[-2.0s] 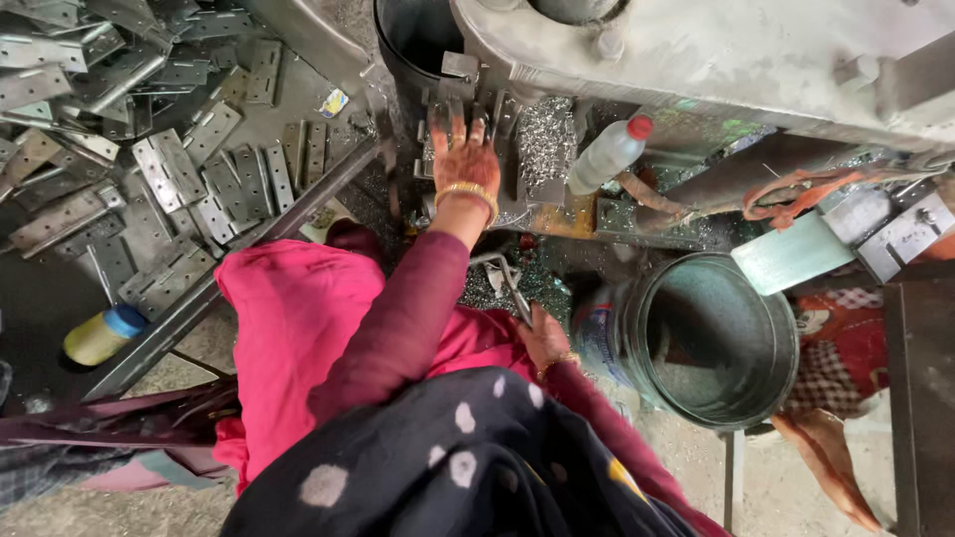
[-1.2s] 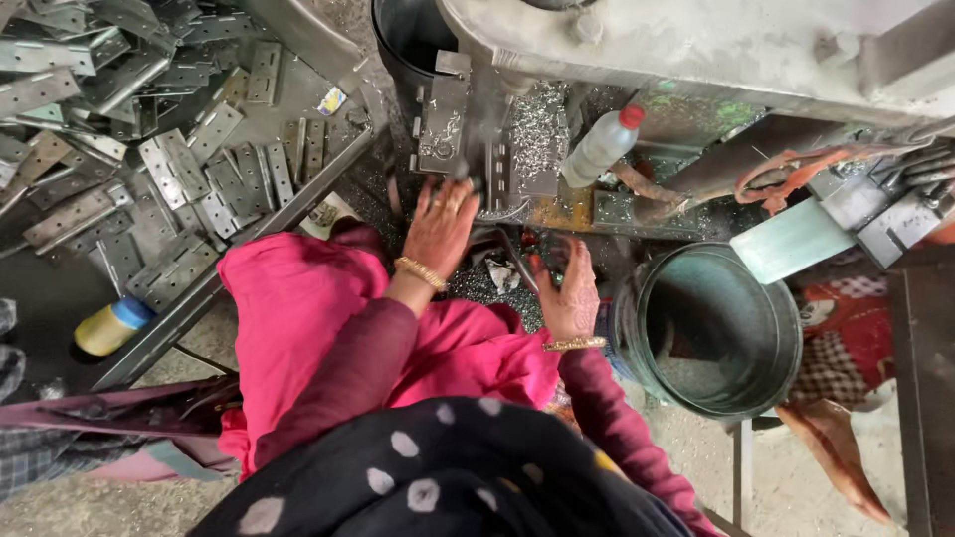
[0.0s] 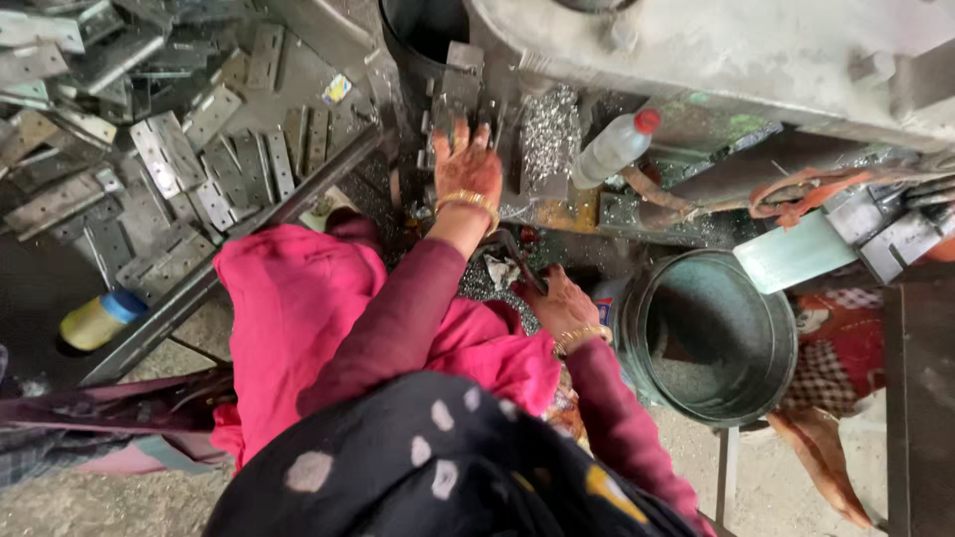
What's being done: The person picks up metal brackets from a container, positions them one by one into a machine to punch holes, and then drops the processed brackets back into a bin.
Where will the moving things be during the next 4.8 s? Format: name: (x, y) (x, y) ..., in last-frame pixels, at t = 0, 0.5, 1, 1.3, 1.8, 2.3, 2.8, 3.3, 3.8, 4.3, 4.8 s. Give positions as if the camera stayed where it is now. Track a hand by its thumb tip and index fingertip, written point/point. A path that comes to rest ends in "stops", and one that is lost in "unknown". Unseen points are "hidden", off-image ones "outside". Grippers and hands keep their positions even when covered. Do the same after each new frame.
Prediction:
bent metal lever handle: (518, 258) (510, 274) (513, 261) (512, 268) (511, 265) (513, 241) (519, 240) (521, 248) (509, 281) (512, 258) (502, 273)
dark steel hinge bracket: (306, 140) (306, 140) (306, 140) (306, 140) (306, 140) (306, 140) (289, 125) (478, 159) (460, 150) (452, 119) (449, 113)
left hand: (488, 171)/(488, 161) (485, 158)/(484, 153) (491, 163)/(488, 144) (489, 157)/(490, 137) (497, 141)/(494, 128) (329, 143)/(305, 105) (313, 139)/(300, 109) (501, 199)/(493, 188) (486, 183)/(489, 166) (481, 165)/(473, 164) (482, 143)/(480, 127)
right hand: (518, 304)/(547, 295) (513, 306)/(543, 293) (516, 306)/(536, 292) (517, 303)/(542, 299) (508, 303)/(530, 303) (545, 246)/(574, 218) (542, 250)/(568, 222) (529, 262)/(564, 229) (515, 327)/(534, 317) (514, 310)/(539, 306) (512, 309)/(534, 300)

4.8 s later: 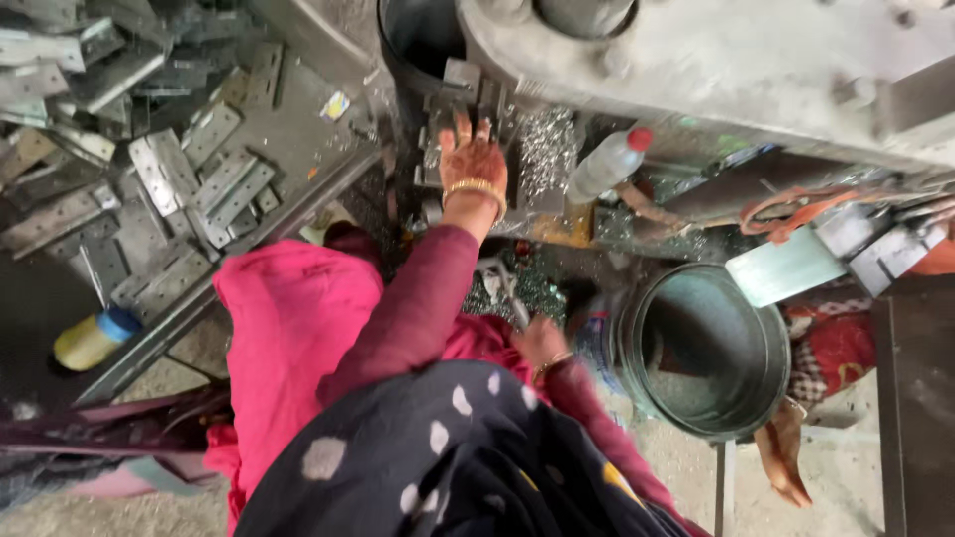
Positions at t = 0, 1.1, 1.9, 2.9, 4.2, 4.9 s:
bent metal lever handle: (506, 283) (519, 265) (516, 283) (527, 274) (515, 288) (520, 276)
dark steel hinge bracket: (461, 127) (479, 194) (467, 144) hidden hidden hidden
grey steel hinge bracket: (231, 188) (231, 188) (231, 188) (231, 188) (467, 161) (465, 138)
left hand: (491, 155)/(489, 140) (486, 219)/(486, 205) (490, 181)/(489, 171) (450, 148)/(447, 129) (492, 199)/(485, 174) (498, 170)/(493, 162)
right hand: (515, 320)/(537, 311) (536, 280)/(569, 248) (515, 323)/(533, 321) (543, 324)/(564, 301) (516, 327)/(537, 328) (520, 321)/(543, 316)

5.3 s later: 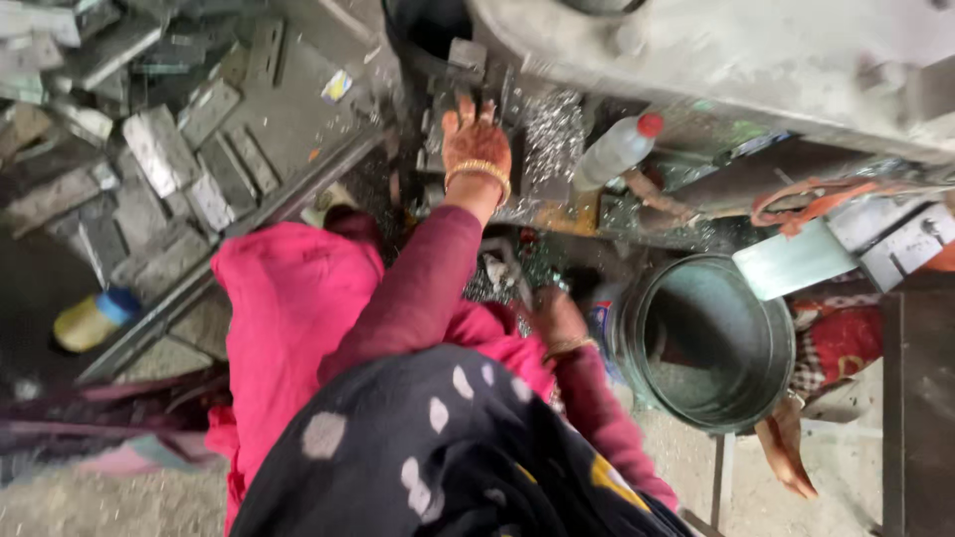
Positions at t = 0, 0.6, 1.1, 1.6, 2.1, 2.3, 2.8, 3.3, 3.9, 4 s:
bent metal lever handle: (513, 265) (511, 279) (511, 275) (516, 259) (507, 275) (503, 278) (509, 267) (527, 248) (481, 225) (481, 225)
grey steel hinge bracket: (461, 107) (467, 121) (488, 152) (456, 149) (452, 133) (449, 141) (449, 127) hidden hidden hidden
steel hinge bracket: (264, 52) (264, 52) (264, 52) (264, 52) (264, 52) (264, 52) (264, 52) (264, 52) (250, 117) (305, 147)
left hand: (491, 156)/(490, 139) (498, 143)/(492, 117) (503, 191)/(504, 175) (481, 192)/(475, 183) (484, 179)/(480, 173) (486, 178)/(480, 174) (473, 173)/(473, 169) (346, 108)/(328, 88) (289, 141)/(286, 109) (324, 172)/(301, 139)
right hand: (519, 316)/(543, 312) (508, 324)/(535, 310) (522, 279)/(565, 243) (524, 298)/(553, 277) (511, 318)/(535, 314) (508, 322)/(529, 317) (510, 324)/(534, 316) (573, 281)/(594, 259) (466, 236)/(479, 203) (406, 208)/(417, 178)

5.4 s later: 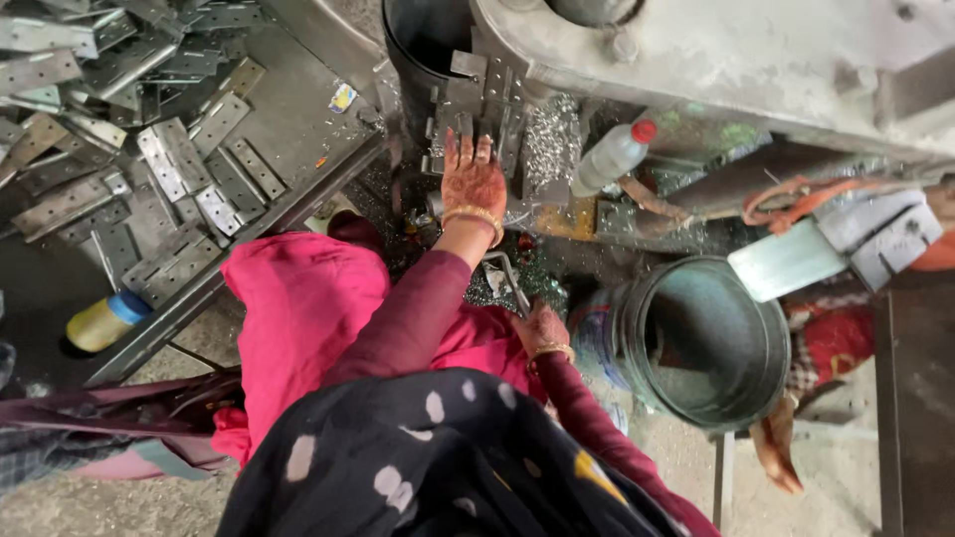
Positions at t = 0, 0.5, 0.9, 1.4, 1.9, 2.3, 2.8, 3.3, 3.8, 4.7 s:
steel hinge bracket: (463, 134) (466, 124) (465, 112) (497, 153) (457, 139) (453, 135) (450, 143) (428, 132) hidden hidden
shiny wide steel hinge bracket: (175, 160) (175, 160) (175, 160) (175, 160) (175, 160) (175, 160) (175, 160) (175, 160) (179, 162) (471, 152)
left hand: (497, 167)/(494, 153) (492, 166)/(493, 147) (499, 164)/(495, 139) (510, 180)/(501, 179) (479, 189)/(478, 173) (485, 168)/(481, 151) (491, 165)/(490, 144) (483, 161)/(487, 126) (204, 159)/(192, 163) (495, 193)/(490, 177)
right hand: (512, 310)/(539, 299) (516, 317)/(531, 315) (505, 320)/(533, 316) (520, 287)/(557, 258) (511, 314)/(533, 305) (513, 323)/(533, 321) (506, 320)/(531, 316) (512, 325)/(519, 336) (526, 312)/(542, 307) (520, 310)/(537, 301)

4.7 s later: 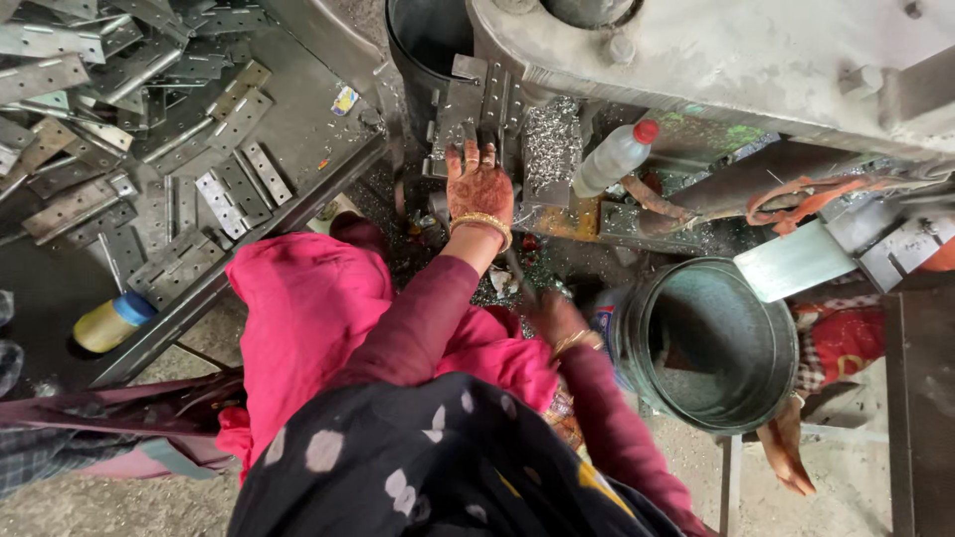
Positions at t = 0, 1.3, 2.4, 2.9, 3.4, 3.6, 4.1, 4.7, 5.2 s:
bent metal lever handle: (516, 268) (519, 284) (517, 264) (523, 267) (514, 279) (518, 281) (548, 268) (525, 263) (519, 256)
shiny wide steel hinge bracket: (467, 148) (474, 120) (464, 136) (460, 135) (459, 126) (458, 135) (475, 130) (452, 120) (439, 120)
left hand: (496, 192)/(492, 175) (515, 146)/(510, 130) (493, 188)/(485, 191) (496, 175)/(493, 166) (495, 172)/(489, 174) (498, 179)/(495, 180) (514, 164)/(518, 149) (496, 153)/(490, 131) (496, 149)/(491, 137)
right hand: (521, 310)/(539, 301) (515, 318)/(539, 318) (521, 293)/(560, 266) (527, 321)/(548, 315) (517, 324)/(541, 322) (516, 321)/(537, 317) (542, 310)/(561, 309) (532, 302)/(546, 306) (534, 297)/(550, 297)

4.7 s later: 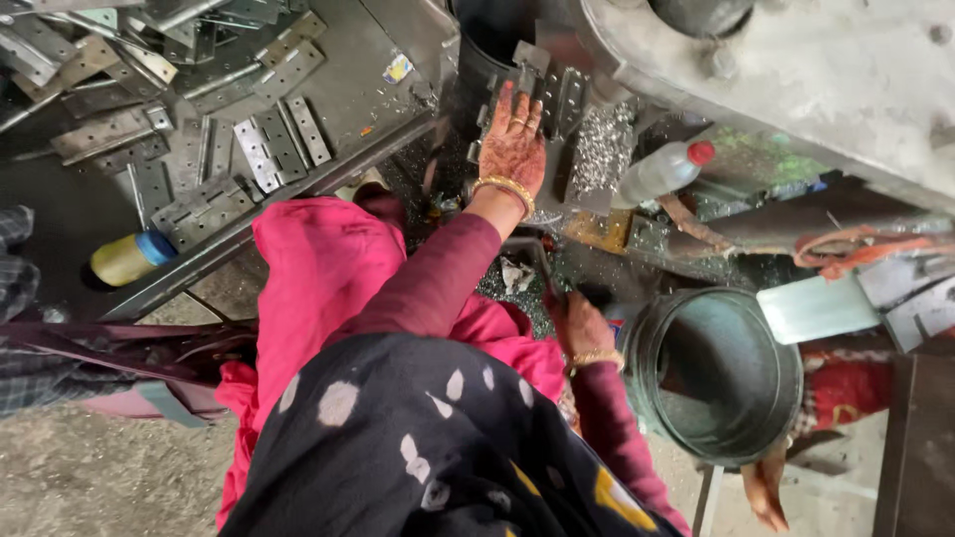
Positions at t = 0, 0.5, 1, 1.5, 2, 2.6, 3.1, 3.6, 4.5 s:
bent metal lever handle: (542, 261) (538, 254) (536, 275) (541, 267) (546, 273) (543, 272) (533, 263) (532, 271) (524, 284)
shiny steel hinge bracket: (270, 151) (270, 151) (270, 151) (262, 146) (215, 137) (283, 194) (537, 170) (526, 139) (534, 110)
left hand: (534, 146)/(529, 122) (535, 141)/(530, 128) (513, 143)/(519, 117) (344, 146)/(313, 110) (285, 152)/(257, 103) (326, 159)/(334, 175) (526, 202)/(520, 185) (524, 177)/(523, 160) (544, 142)/(540, 127)
right hand: (545, 301)/(557, 306) (547, 297)/(563, 298) (532, 320)/(531, 317) (538, 313)/(549, 314) (546, 319)/(561, 317) (547, 316)/(560, 310) (541, 303)/(555, 297) (528, 320)/(542, 321) (533, 314)/(548, 314)

